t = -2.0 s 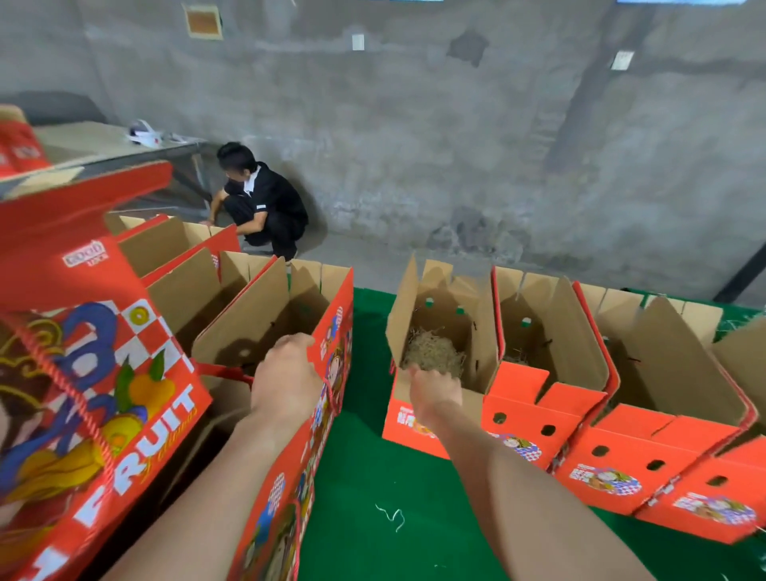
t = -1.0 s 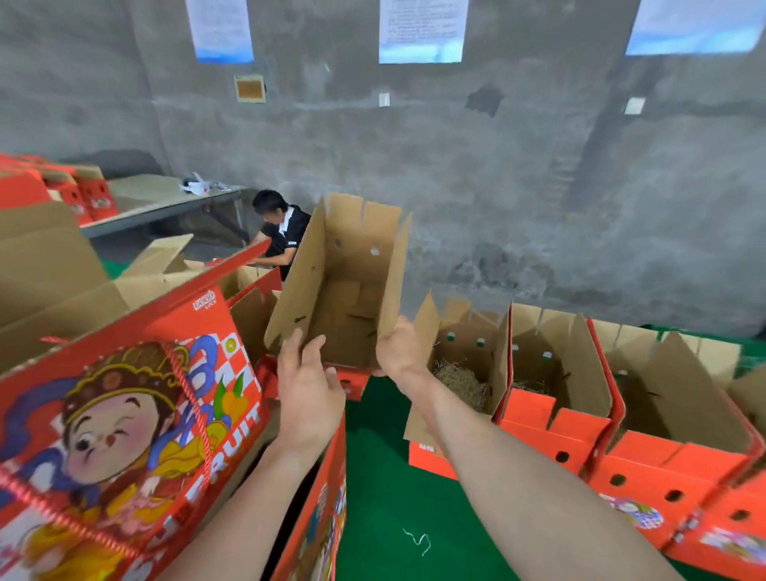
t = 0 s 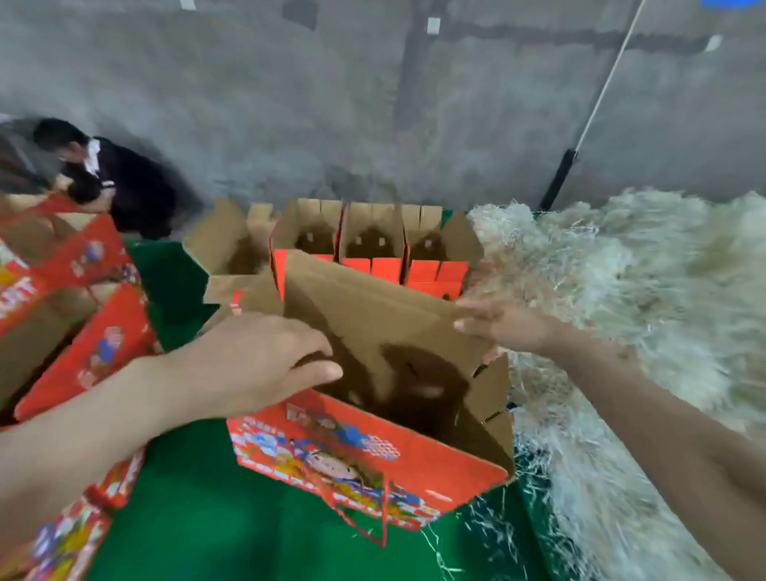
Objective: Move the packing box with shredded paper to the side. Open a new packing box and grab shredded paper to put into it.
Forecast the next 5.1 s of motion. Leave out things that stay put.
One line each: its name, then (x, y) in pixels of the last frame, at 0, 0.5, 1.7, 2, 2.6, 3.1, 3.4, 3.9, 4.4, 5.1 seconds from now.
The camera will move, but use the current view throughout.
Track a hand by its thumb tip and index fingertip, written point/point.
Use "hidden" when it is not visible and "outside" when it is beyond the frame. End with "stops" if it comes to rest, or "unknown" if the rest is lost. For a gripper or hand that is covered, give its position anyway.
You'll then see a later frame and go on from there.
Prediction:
red cardboard fruit box with upright flaps: (371, 395) (467, 552) (726, 502) stops
bunch of pale shredded paper: hidden hidden (692, 355) (665, 350) (668, 258) (712, 374) (675, 308) (715, 231) (649, 282) (644, 206)
left hand: (353, 361)/(344, 348) (408, 509)/(418, 441) (731, 364)/(623, 335) (692, 334)/(676, 346) (674, 246)/(679, 245) (712, 416)/(719, 307) (645, 276)/(661, 263) (697, 208)/(678, 190) (628, 272)/(676, 284) (628, 182)/(616, 181)
right hand: (453, 325)/(435, 320) (466, 428)/(466, 431) (704, 391)/(702, 333) (719, 374)/(748, 279) (743, 415)/(753, 303) (720, 329)/(705, 334) (707, 401)/(691, 373) (723, 315)/(750, 249) (670, 349)/(666, 354) (708, 381)/(705, 374)

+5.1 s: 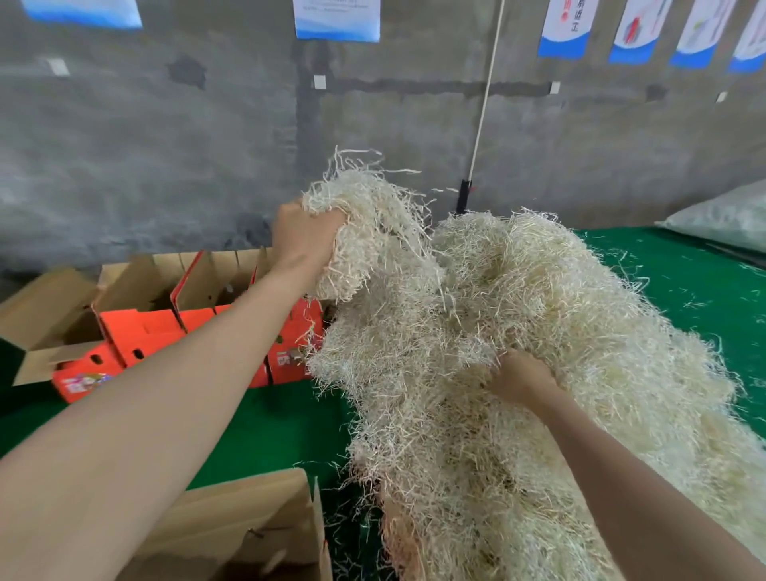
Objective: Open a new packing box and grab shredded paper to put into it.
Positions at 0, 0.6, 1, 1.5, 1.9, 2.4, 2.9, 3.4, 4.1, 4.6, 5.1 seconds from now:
bunch of pale shredded paper: (365, 234) (240, 226) (155, 404) outside outside outside outside outside outside outside outside
left hand: (341, 215)/(337, 215) (202, 212)/(194, 214) (92, 389)/(111, 393) (148, 563)/(153, 542) outside outside/(136, 561) outside (188, 576)/(187, 551) (167, 566)/(194, 569) (159, 546)/(184, 553) outside/(105, 564)
right hand: (496, 380)/(499, 373) (224, 356)/(294, 274) (164, 495)/(159, 507) outside/(141, 554) outside/(205, 579) (255, 562)/(265, 544) (222, 566)/(246, 516) (198, 572)/(199, 564) (173, 580)/(213, 537) (139, 573)/(194, 548) (251, 525)/(303, 489)

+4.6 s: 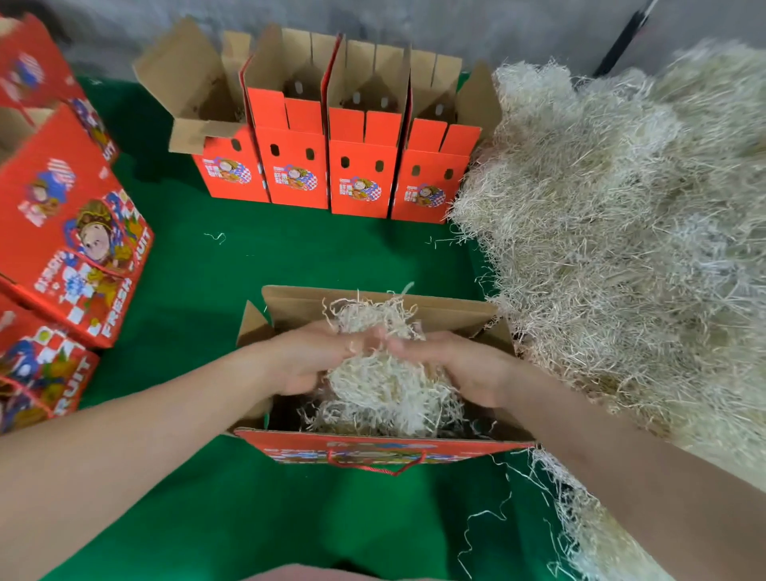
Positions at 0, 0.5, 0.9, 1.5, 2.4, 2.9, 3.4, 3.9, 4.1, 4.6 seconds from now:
bunch of pale shredded paper: (383, 374) (401, 370) (389, 378) (385, 377) (363, 372) (378, 380) (368, 387) (375, 404) (369, 413) (356, 411)
left hand: (401, 334)/(369, 342) (308, 339)/(316, 330) (344, 367)/(342, 362) (372, 374)/(371, 358) (332, 343)/(339, 342) (351, 374)/(342, 352) (339, 382)/(315, 339) (340, 381)/(341, 370) (342, 387)/(343, 379) (315, 411)/(331, 411)
right hand: (381, 350)/(388, 342) (450, 340)/(474, 323) (433, 377)/(444, 345) (396, 357)/(411, 351) (397, 399)/(389, 354) (426, 377)/(419, 378) (423, 366)/(422, 341) (415, 375)/(414, 383) (400, 383)/(404, 392) (391, 415)/(342, 397)

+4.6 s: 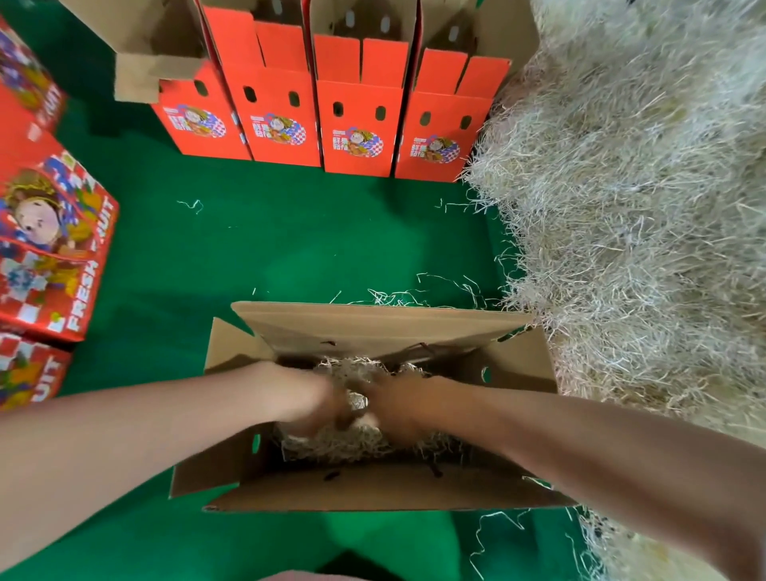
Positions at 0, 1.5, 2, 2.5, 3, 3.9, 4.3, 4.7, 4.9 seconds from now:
red cardboard fruit box with upright flaps: (377, 411) (377, 411) (377, 411) (377, 411) (377, 411) (377, 411) (377, 411) (394, 442) (388, 436)
bunch of pale shredded paper: (359, 417) (376, 422) (376, 426) (376, 422) (359, 426) (368, 429) (378, 471) stops
left hand: (313, 422)/(332, 416) (341, 408)/(341, 406) (345, 413)/(361, 404) (332, 454)/(360, 453) (280, 451)/(279, 443) (336, 410)/(342, 395) (326, 401)/(324, 397) (304, 392)/(301, 378) (288, 359)/(295, 329)
right hand: (399, 422)/(344, 399) (417, 396)/(408, 399) (421, 425)/(394, 426) (454, 422)/(443, 419) (417, 428)/(399, 408) (416, 444)/(397, 432) (392, 384)/(371, 387) (467, 346)/(474, 351) (470, 324)/(487, 336)

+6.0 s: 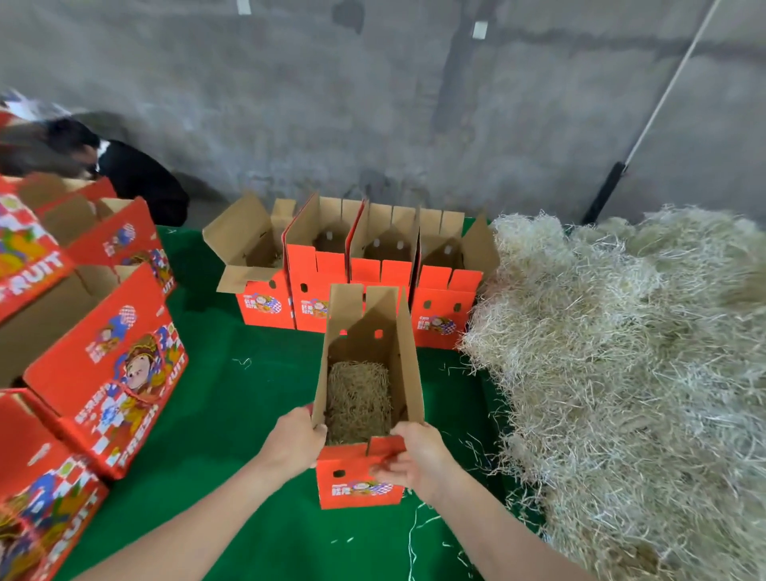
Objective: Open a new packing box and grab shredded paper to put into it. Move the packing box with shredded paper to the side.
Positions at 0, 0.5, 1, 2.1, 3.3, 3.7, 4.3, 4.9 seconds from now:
red cardboard fruit box with upright flaps: (365, 401) (440, 360) (452, 353) (466, 357) hidden (460, 340) stops
red cardboard fruit box with spread flaps: (24, 249) (24, 249) (24, 249) (24, 249) outside outside (287, 516) (376, 504)
left hand: (320, 424)/(328, 422) (400, 370)/(405, 374) (414, 363)/(420, 367) (447, 354)/(434, 337) outside outside (187, 361)/(174, 281) (308, 489)/(321, 432)
right hand: (390, 438)/(395, 428) (492, 343)/(486, 374) (496, 322)/(499, 310) (523, 349)/(516, 336) outside outside (399, 474)/(389, 450) (417, 531)/(437, 521)

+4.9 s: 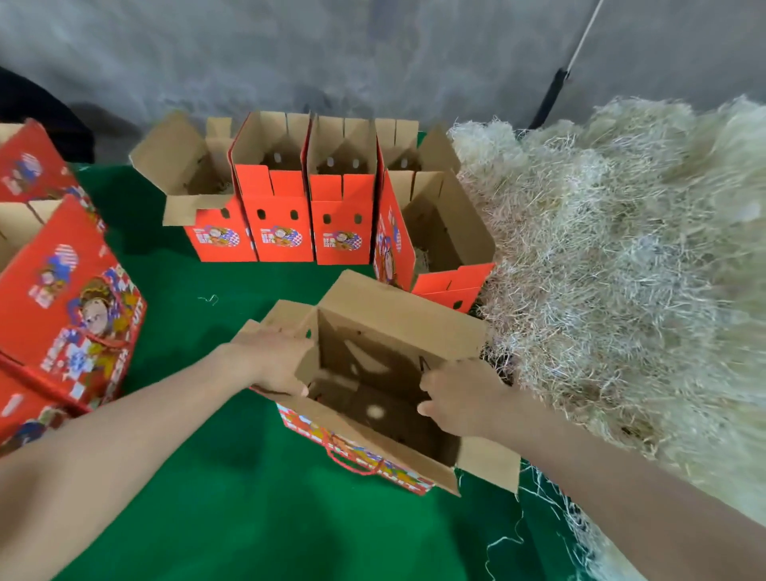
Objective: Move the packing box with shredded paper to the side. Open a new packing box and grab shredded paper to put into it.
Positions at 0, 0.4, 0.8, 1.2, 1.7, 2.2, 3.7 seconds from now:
red cardboard fruit box with spread flaps: (373, 389) (373, 420) (390, 410) (444, 372) hidden hidden hidden
clump of pale shredded paper: hidden hidden hidden hidden outside (671, 220) (639, 238)
left hand: (308, 388)/(310, 342) (326, 491)/(303, 460) (403, 438)/(374, 439) (576, 338)/(581, 345) (749, 243)/(736, 252) (697, 175)/(656, 179) (642, 257)/(617, 234)
right hand: (414, 399)/(429, 391) (455, 422)/(441, 394) (481, 393)/(464, 371) (679, 370)/(696, 281) (764, 202)/outside (736, 313)/(723, 254) (724, 230)/(709, 183)

